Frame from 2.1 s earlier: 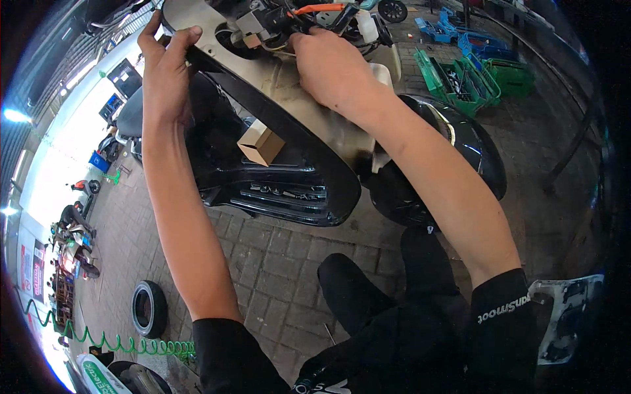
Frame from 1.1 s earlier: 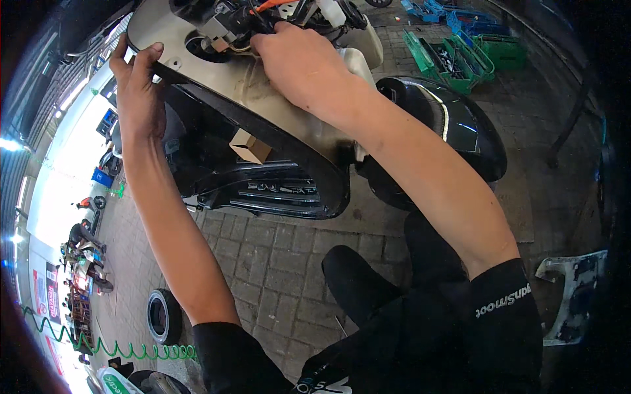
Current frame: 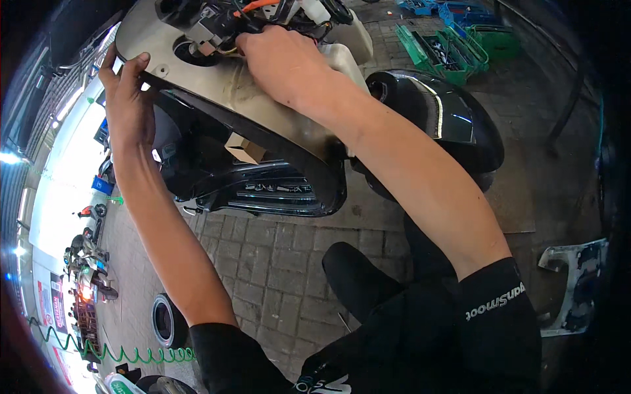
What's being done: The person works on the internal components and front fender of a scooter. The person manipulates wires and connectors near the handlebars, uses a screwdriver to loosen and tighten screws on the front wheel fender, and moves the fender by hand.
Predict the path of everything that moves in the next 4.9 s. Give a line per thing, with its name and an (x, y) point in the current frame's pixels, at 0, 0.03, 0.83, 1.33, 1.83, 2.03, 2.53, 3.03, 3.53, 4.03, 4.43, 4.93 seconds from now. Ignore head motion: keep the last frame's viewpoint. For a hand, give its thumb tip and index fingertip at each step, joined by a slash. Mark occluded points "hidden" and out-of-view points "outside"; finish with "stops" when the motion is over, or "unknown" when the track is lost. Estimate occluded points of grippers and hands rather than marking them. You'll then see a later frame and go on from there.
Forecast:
L-shaped metal socket wrench: hidden hidden hidden (238, 63) (252, 61) (249, 51) (295, 35) (325, 36) (292, 43) (278, 37) (244, 43) hidden
right hand: (257, 59)/(249, 52) (256, 59)/(247, 52) (255, 54)/(239, 53) (283, 68)/(260, 54) (289, 68)/(269, 54) (292, 62)/(275, 47) (332, 50)/(326, 37) (362, 47)/(348, 32) (336, 46)/(336, 41) (320, 55)/(318, 42) (272, 60)/(265, 47) (269, 59)/(264, 49)

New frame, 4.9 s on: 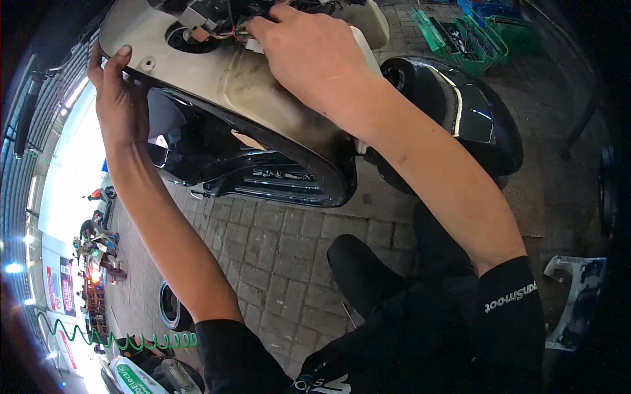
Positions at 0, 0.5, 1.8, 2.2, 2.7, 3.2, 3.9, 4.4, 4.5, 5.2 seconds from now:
left hand: (127, 46)/(110, 44) (127, 47)/(110, 42) (131, 47)/(110, 44) (131, 49)/(107, 45) (228, 88)/(206, 97) (231, 87)/(205, 99) (229, 89)/(205, 101) (234, 86)/(209, 98) (230, 87)/(205, 99) (232, 83)/(211, 96)
right hand: (270, 44)/(265, 33) (269, 48)/(265, 43) (275, 48)/(270, 38) (281, 58)/(279, 56) (274, 46)/(276, 44) (261, 41)/(256, 37) (271, 48)/(273, 46) (271, 33)/(264, 30) (264, 33)/(258, 30) (358, 23)/(317, 5)

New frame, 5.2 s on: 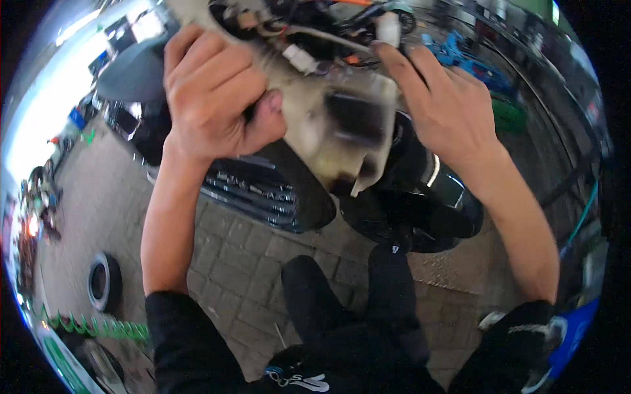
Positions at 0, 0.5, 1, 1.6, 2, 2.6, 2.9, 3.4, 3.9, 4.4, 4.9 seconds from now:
L-shaped metal socket wrench: (330, 37) (330, 40) (316, 55) (336, 214) (340, 276) (286, 278) (294, 275) stops
green and black screwdriver: (280, 337) (280, 337) (280, 337) hidden hidden (289, 355) (284, 331) (345, 260) (365, 249) (360, 254) (364, 257)
left hand: (276, 90)/(247, 92) (276, 97)/(247, 93) (256, 95)/(240, 89) (311, 206)/(292, 165) (282, 229)/(256, 207) (299, 367)/(289, 368) (289, 341)/(283, 340) (356, 274)/(352, 263) (322, 223)/(326, 218) (307, 225)/(311, 216) (312, 225)/(314, 213)
right hand: (407, 83)/(382, 50) (392, 89)/(378, 56) (360, 105)/(338, 68) (473, 146)/(465, 128) (389, 261)/(382, 264) (299, 278)/(299, 271) (326, 278)/(324, 269) (358, 280)/(352, 258) (374, 268)/(370, 242) (371, 269)/(364, 245) (375, 271)/(368, 248)

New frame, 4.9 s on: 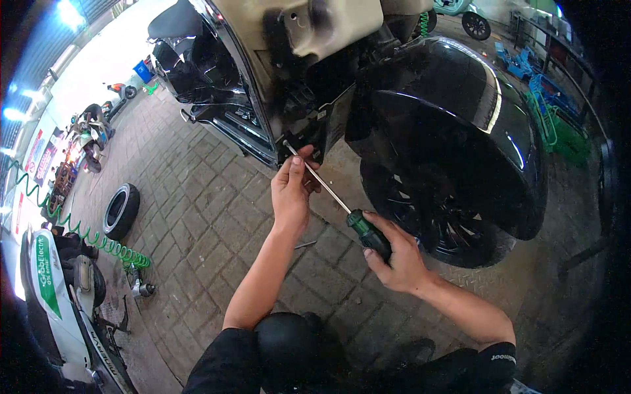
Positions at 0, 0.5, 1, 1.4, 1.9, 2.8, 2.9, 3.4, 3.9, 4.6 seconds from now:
green and black screwdriver: (350, 213) (356, 191) (368, 193) (367, 192) (353, 198) (373, 188) (366, 188) (368, 189) (382, 183) (375, 186)
left hand: (297, 157)/(310, 149) (340, 173)/(361, 170) (387, 198)/(383, 169) (387, 197)/(379, 164) (365, 176)/(374, 161) (341, 166)/(351, 154) (337, 167)/(347, 154) (336, 165)/(346, 153) (332, 161)/(332, 142) (335, 167)/(331, 148)
right hand: (371, 252)/(369, 212) (395, 226)/(369, 194) (412, 241)/(416, 197) (415, 226)/(419, 192) (410, 233)/(413, 197) (424, 232)/(427, 190) (420, 232)/(426, 189) (417, 236)/(419, 200) (419, 226)/(422, 193) (418, 228)/(432, 184)

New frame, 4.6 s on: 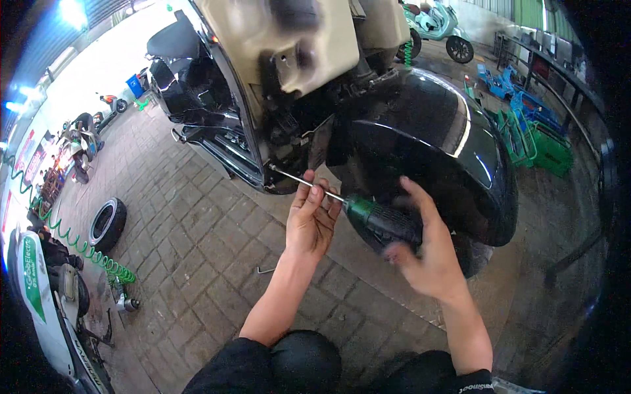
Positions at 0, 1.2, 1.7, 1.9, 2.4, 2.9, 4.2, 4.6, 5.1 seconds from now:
green and black screwdriver: (346, 202) (352, 208) (351, 204) (348, 208) (350, 205) (362, 209) (399, 257) (394, 254) (384, 247)
left hand: (313, 188)/(310, 171) (273, 165)/(281, 165) (274, 166)/(280, 163) (271, 167)/(284, 158) (274, 164)/(278, 163) (280, 169)/(293, 158) (268, 166)/(276, 166) (238, 203)/(246, 202) (251, 166)/(236, 155)
right hand: (387, 238)/(397, 199) (389, 241)/(382, 223) (398, 237)/(394, 211) (388, 261)/(377, 244) (401, 229)/(384, 205) (398, 236)/(379, 205) (415, 291)/(425, 262) (410, 286)/(420, 258) (388, 285)/(404, 250)

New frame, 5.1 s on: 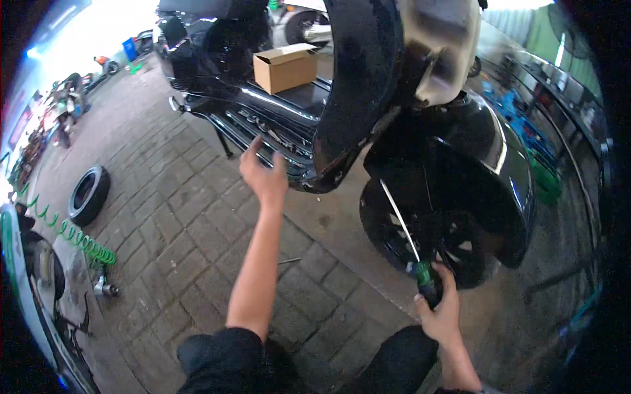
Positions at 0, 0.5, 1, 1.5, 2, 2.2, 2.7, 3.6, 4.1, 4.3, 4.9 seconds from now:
green and black screwdriver: (418, 261) (390, 232) (521, 266) (532, 206) (538, 178) (534, 166) (519, 200) (384, 193) (386, 186) (384, 188) (388, 192)
left hand: (277, 154)/(261, 139) (373, 190)/(349, 160) (374, 187)/(350, 156) (373, 188)/(353, 156) (373, 185)/(355, 153) (374, 185)/(355, 152) (373, 181)/(353, 149) (368, 189)/(358, 152) (369, 187)/(359, 153) (370, 189)/(360, 155) (371, 181)/(361, 157)
right hand: (419, 298)/(436, 265) (400, 278)/(411, 241) (479, 285)/(512, 273) (503, 226)/(530, 224) (512, 201)/(530, 197) (514, 189)/(533, 184) (501, 223)/(520, 216) (389, 217)/(395, 194) (394, 205)/(399, 188) (395, 205)/(397, 189) (396, 217)/(402, 195)

